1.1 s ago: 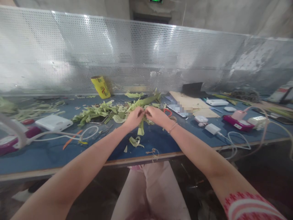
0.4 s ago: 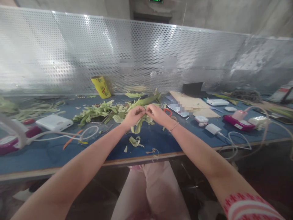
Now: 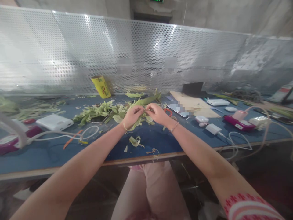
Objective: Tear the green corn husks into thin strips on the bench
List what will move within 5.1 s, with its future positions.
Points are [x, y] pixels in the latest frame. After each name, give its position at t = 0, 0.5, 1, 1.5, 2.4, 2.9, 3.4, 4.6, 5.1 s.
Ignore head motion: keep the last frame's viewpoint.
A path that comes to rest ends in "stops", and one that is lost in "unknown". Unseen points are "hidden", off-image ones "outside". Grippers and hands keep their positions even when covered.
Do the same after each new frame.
green corn husk piece: [137, 123] [137, 124] [136, 127] [136, 129] [136, 130] [136, 132] [135, 130] [136, 128] [138, 128]

